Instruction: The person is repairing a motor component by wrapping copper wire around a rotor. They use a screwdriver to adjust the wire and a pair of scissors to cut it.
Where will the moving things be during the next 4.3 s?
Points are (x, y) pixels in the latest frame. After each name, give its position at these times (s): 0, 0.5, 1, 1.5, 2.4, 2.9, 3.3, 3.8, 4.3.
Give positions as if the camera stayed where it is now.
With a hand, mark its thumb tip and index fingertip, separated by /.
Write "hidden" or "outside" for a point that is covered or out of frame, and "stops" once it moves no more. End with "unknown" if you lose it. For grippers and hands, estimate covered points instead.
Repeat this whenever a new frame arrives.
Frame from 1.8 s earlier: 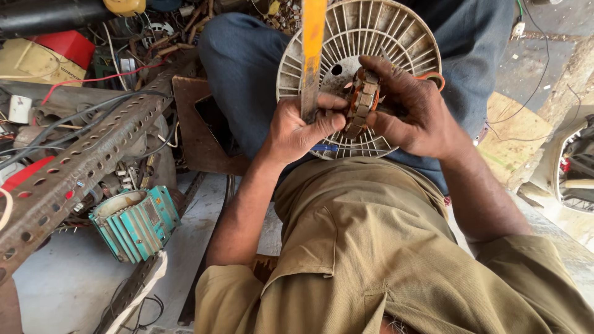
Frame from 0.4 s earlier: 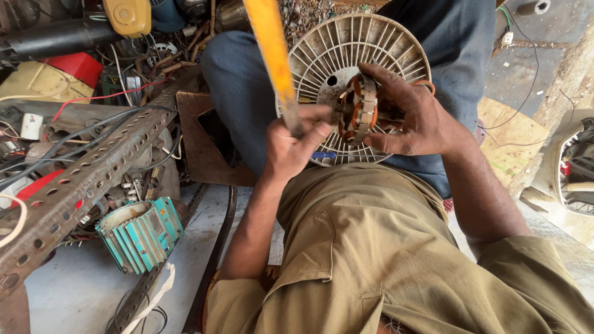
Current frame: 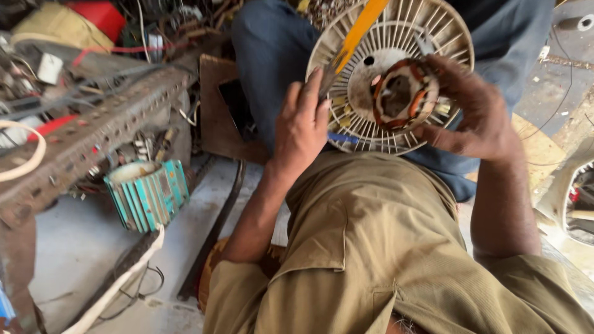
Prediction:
small yellow insulation strip: hidden (343, 120) (343, 120) hidden hidden hidden hidden hidden (423, 135)
left hand: (326, 103)/(316, 71) (341, 110)/(341, 108) (334, 109)/(334, 103) (340, 108)/(340, 102) (401, 167)/(416, 146) (399, 175)/(416, 163) (401, 168)/(414, 155) (418, 148)/(430, 132) (423, 137)/(425, 123)
right hand: (423, 132)/(432, 57) (450, 118)/(471, 74) (472, 101)/(491, 78) (480, 112)/(495, 91) (412, 180)/(409, 150) (409, 176)/(416, 137) (414, 173)/(416, 131) (429, 151)/(438, 118) (426, 148)/(430, 135)

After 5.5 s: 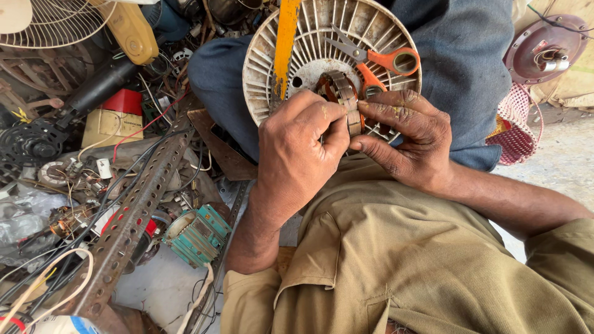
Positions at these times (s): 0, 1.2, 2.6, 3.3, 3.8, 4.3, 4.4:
small yellow insulation strip: hidden (349, 116) (340, 117) (335, 119) (339, 115) hidden hidden
left hand: (341, 118)/(341, 110) (341, 116)/(347, 103) (336, 117)/(333, 111) (327, 116)/(327, 102) (335, 114)/(329, 108) (329, 131)/(332, 116) (328, 131)/(332, 116)

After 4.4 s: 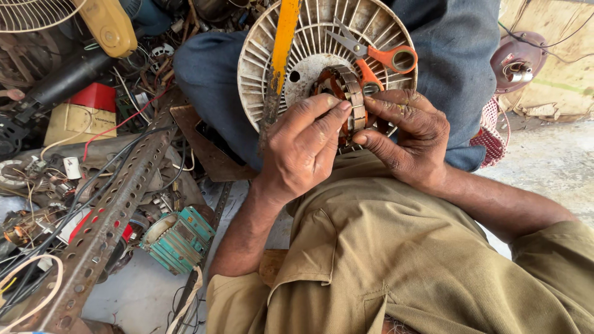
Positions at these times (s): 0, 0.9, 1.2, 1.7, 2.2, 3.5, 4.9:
motor stator with copper windings: (343, 103) (341, 118) (345, 114) (348, 102) stops
orange-handled scissors: (366, 53) (366, 53) (366, 53) (366, 53) (383, 43) (366, 184) (375, 155)
small yellow insulation strip: hidden hidden hidden hidden (307, 120) (321, 158) (298, 154)
left hand: (339, 122)/(345, 105) (290, 120)/(292, 102) (276, 150)/(273, 144) (312, 139)/(309, 135) (312, 134)/(307, 136) (317, 161)/(309, 159) (300, 159)/(290, 142)
right hand: (359, 142)/(369, 104) (347, 162)/(387, 95) (357, 141)/(360, 71) (384, 97)/(388, 52) (406, 63)/(401, 46) (370, 219)/(350, 171) (387, 166)/(364, 147)

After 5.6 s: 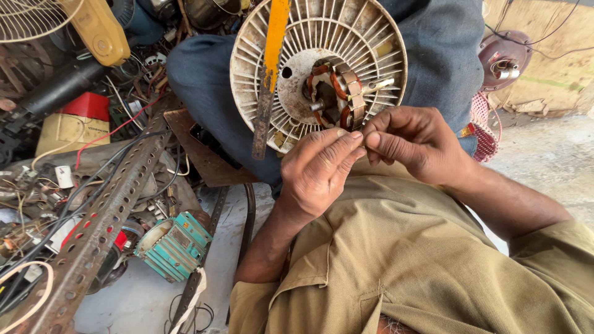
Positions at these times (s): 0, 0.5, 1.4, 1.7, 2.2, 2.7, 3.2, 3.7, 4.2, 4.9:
motor stator with copper windings: (337, 94) (337, 94) (345, 86) (344, 83) (345, 86) (345, 87) (342, 85) (345, 89) (345, 86) (342, 106)
small yellow insulation strip: (336, 141) (366, 139) hidden hidden (356, 100) (358, 101) (358, 102) (358, 104) hidden hidden
left hand: (364, 150)/(356, 134) (365, 145)/(357, 131) (356, 109)/(358, 94) (361, 104)/(360, 92) (352, 108)/(351, 87) (352, 106)/(352, 88) (356, 105)/(354, 97) (348, 103)/(350, 95) (360, 95)/(353, 94) (257, 149)/(253, 143)
right hand: (377, 142)/(365, 140) (371, 141)/(375, 131) (362, 133)/(377, 98) (364, 130)/(378, 95) (364, 130)/(378, 96) (365, 131)/(378, 98) (364, 132)/(378, 98) (365, 133)/(377, 100) (363, 132)/(379, 98) (352, 137)/(349, 96)

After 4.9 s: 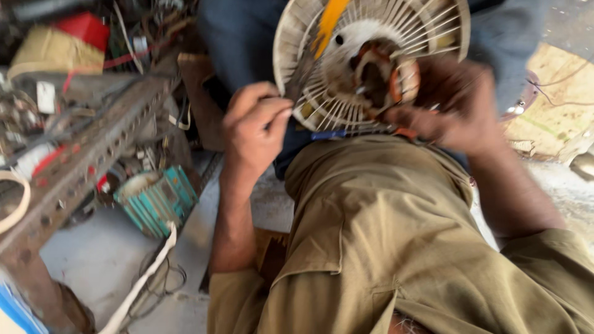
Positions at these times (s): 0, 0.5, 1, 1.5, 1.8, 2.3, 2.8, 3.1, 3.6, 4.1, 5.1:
motor stator with copper windings: (388, 83) (392, 70) (392, 70) (392, 70) (392, 70) (392, 70) (392, 70) (392, 70) (392, 70) (396, 66) (396, 67)
left hand: (285, 112)/(284, 104) (317, 107)/(314, 106) (301, 123)/(302, 114) (298, 145)/(297, 142) (302, 137)/(303, 132) (367, 158)/(374, 130) (392, 140)/(392, 124) (395, 143)/(391, 129) (405, 145)/(405, 124) (400, 90)/(405, 75) (414, 82)/(418, 72)
right hand: (394, 116)/(398, 74) (427, 119)/(428, 113) (423, 133)/(408, 113) (421, 138)/(407, 115) (406, 151)/(402, 124) (382, 158)/(376, 132) (405, 143)/(405, 122) (401, 145)/(407, 136) (410, 138)/(416, 131) (404, 121)/(433, 80) (404, 118)/(432, 80)

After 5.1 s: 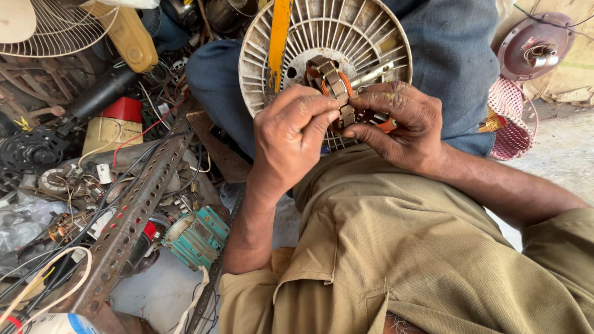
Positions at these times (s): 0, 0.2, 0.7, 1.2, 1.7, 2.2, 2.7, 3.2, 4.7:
orange-handled scissors: (382, 124) (382, 124) (382, 124) (382, 124) (382, 124) (382, 124) (382, 124) (381, 127) (359, 160)
left hand: (336, 109)/(333, 102) (332, 112)/(328, 104) (335, 109)/(334, 102) (320, 107)/(318, 99) (327, 102)/(318, 101) (284, 111)/(282, 105) (280, 142)/(275, 139) (317, 129)/(307, 129) (316, 154)/(296, 140)
right hand: (347, 138)/(356, 100) (349, 138)/(357, 98) (346, 136)/(354, 97) (346, 138)/(351, 99) (345, 137)/(351, 99) (334, 151)/(341, 99) (346, 132)/(344, 96) (391, 148)/(382, 134) (363, 184)/(340, 152)

